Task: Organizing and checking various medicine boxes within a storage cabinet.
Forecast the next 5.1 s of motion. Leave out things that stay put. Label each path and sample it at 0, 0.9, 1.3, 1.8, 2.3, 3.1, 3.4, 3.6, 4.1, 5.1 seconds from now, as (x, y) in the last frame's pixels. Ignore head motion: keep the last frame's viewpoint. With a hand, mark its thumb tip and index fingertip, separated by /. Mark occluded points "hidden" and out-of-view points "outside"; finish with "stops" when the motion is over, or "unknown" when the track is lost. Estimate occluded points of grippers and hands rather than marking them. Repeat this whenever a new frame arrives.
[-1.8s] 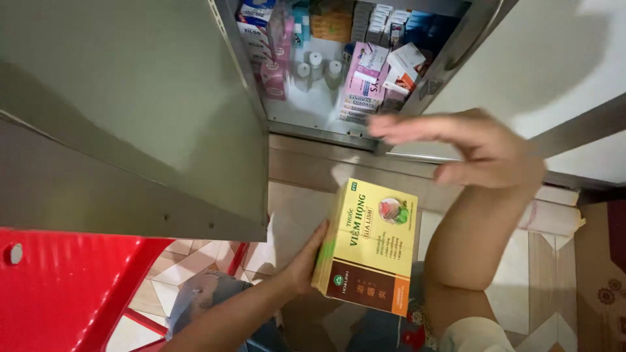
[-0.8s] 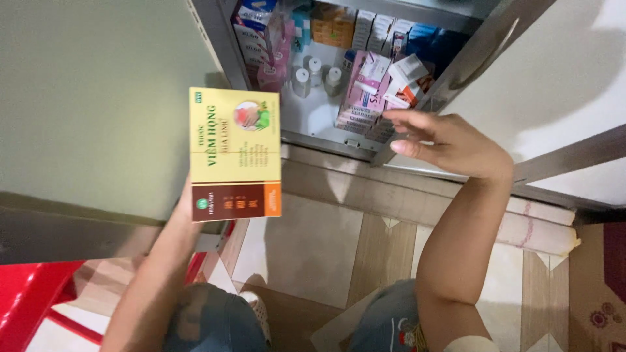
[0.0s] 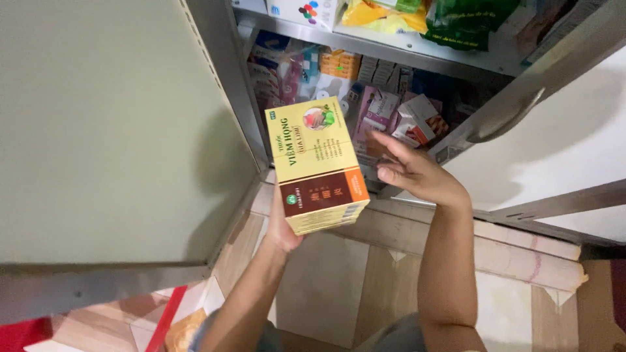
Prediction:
stack of yellow medicine boxes: (315, 163) (332, 170) (337, 166) (334, 170) (338, 171) (324, 166) (323, 163) (323, 163) (325, 177) (331, 176)
metal-framed cabinet door with handle: (553, 132) (556, 142) (557, 220) (596, 264) (518, 273) stops
left hand: (279, 175)/(310, 171) (287, 170)/(312, 166) (292, 167)/(318, 165) (299, 171)/(325, 167) (298, 171)/(323, 170) (279, 174)/(307, 169) (277, 172)/(311, 168) (277, 173)/(309, 169) (288, 176)/(310, 174) (289, 184)/(305, 181)
right hand: (379, 170)/(372, 132) (385, 156)/(399, 133) (395, 204)/(412, 196) (414, 248)/(432, 232) (419, 265)/(435, 256) (368, 189)/(345, 179) (367, 188)/(345, 177) (368, 188)/(343, 179) (354, 199)/(349, 172) (373, 191)/(376, 168)

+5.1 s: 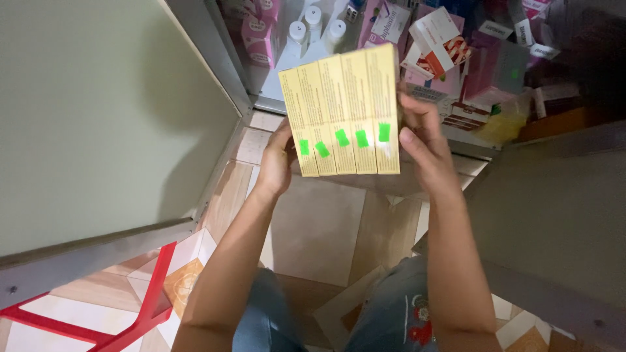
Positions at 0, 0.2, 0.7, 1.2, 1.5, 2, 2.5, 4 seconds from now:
stack of yellow medicine boxes: (342, 112) (359, 117) (374, 102) (290, 140) (285, 137) (311, 149) (318, 155) (315, 154)
left hand: (290, 123)/(310, 117) (299, 122)/(302, 99) (305, 135)/(308, 97) (282, 118)/(302, 111) (273, 115)/(299, 111) (271, 119)/(298, 121) (273, 118)/(304, 120) (277, 123)/(297, 128)
right hand: (398, 132)/(401, 101) (389, 124)/(410, 96) (429, 113)/(399, 101) (357, 127)/(318, 134) (344, 126)/(324, 126) (346, 132)/(328, 134) (353, 127)/(327, 132) (355, 121)/(328, 128)

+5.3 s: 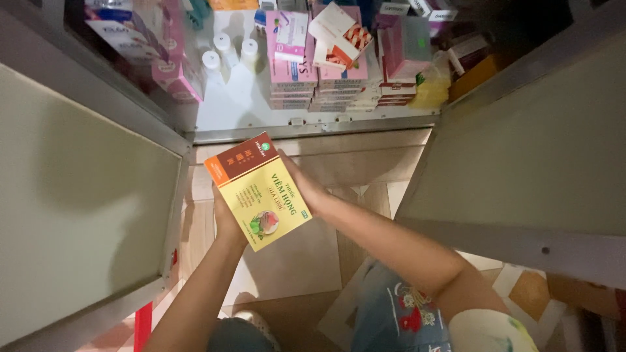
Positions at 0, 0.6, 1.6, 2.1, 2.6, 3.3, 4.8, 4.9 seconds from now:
stack of yellow medicine boxes: (258, 191) (269, 190) (273, 194) (274, 194) (272, 193) (266, 193) (239, 195) (236, 195)
left hand: (215, 180)/(238, 166) (229, 176)/(253, 169) (238, 185)/(255, 179) (243, 183)/(255, 176) (239, 186)/(259, 182) (240, 182)/(253, 173) (252, 197)/(269, 186) (259, 193)/(276, 183)
right hand: (279, 152)/(255, 165) (290, 154)/(267, 167) (293, 162)/(276, 175) (295, 160)/(273, 176) (295, 159)/(274, 175) (293, 159)/(274, 173) (359, 219)/(342, 194) (353, 223)/(334, 195)

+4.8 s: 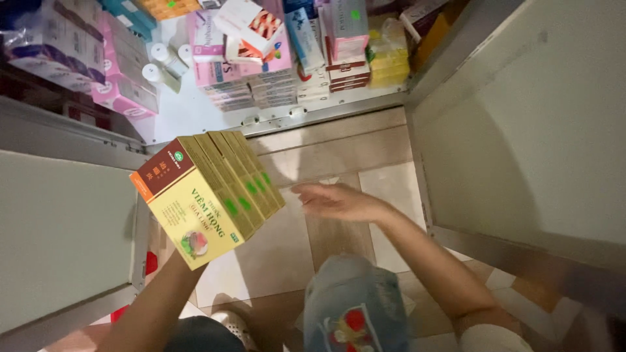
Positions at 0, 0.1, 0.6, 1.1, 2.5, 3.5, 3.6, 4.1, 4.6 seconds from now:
stack of yellow medicine boxes: (205, 198) (201, 198) (203, 194) (194, 184) (222, 117) stops
left hand: (212, 198)/(230, 186) (216, 194)/(236, 182) (224, 195)/(246, 185) (212, 155)/(237, 147) (174, 111)/(177, 112) (199, 138)/(196, 136) (197, 136)/(193, 135) (186, 120)/(180, 125) (176, 96)/(175, 101)
right hand: (309, 210)/(296, 186) (301, 214)/(285, 188) (287, 225)/(273, 191) (343, 255)/(335, 235) (357, 239)/(346, 236) (417, 101)/(434, 115) (418, 97)/(431, 106) (426, 105)/(442, 108) (425, 111)/(435, 124)

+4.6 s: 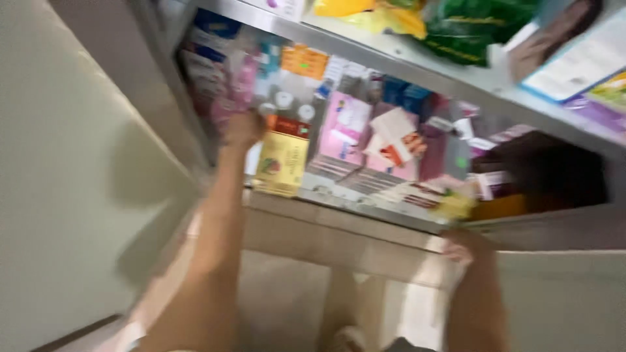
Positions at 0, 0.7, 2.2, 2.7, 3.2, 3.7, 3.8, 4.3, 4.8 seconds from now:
stack of yellow medicine boxes: (282, 155) (282, 155) (284, 150) (288, 153) (292, 129) outside outside outside outside
left hand: (261, 118)/(255, 121) (258, 119)/(251, 119) (286, 132)/(282, 133) (268, 128)/(288, 146) (238, 128)/(242, 107) (345, 83)/outside (357, 35)/outside (356, 284)/(363, 272) (354, 283)/(366, 276)
right hand: (444, 232)/(446, 245) (414, 228)/(420, 234) (300, 164)/(300, 163) (302, 157)/(294, 161) (323, 159)/(304, 150) (459, 15)/outside outside outside outside

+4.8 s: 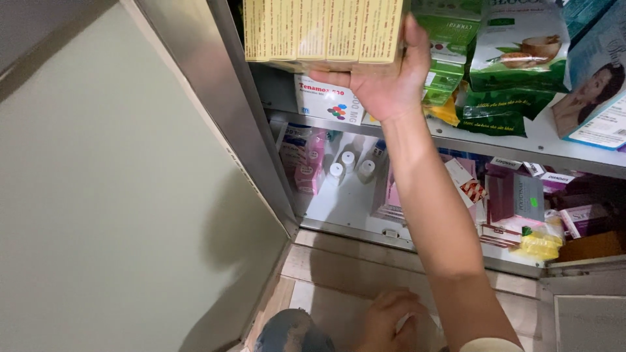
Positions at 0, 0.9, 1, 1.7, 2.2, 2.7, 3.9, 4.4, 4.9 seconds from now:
stack of yellow medicine boxes: (325, 31) (317, 53) (312, 52) (283, 50) (261, 73) (270, 50) hidden hidden hidden
left hand: (410, 318)/(421, 311) (352, 135)/(282, 101) (351, 118)/(291, 86) (304, 80)/(258, 54) (252, 92)/(235, 80) (243, 74)/(266, 55) (442, 351)/(471, 319) unknown
right hand: (418, 23)/(346, 2) (374, 31)/(341, 24) (362, 32)/(330, 27) (308, 32)/(285, 41) (293, 42)/(282, 45) (248, 60)/(276, 44) (519, 189)/(510, 182) (571, 185)/(572, 186) (607, 206)/(613, 201)

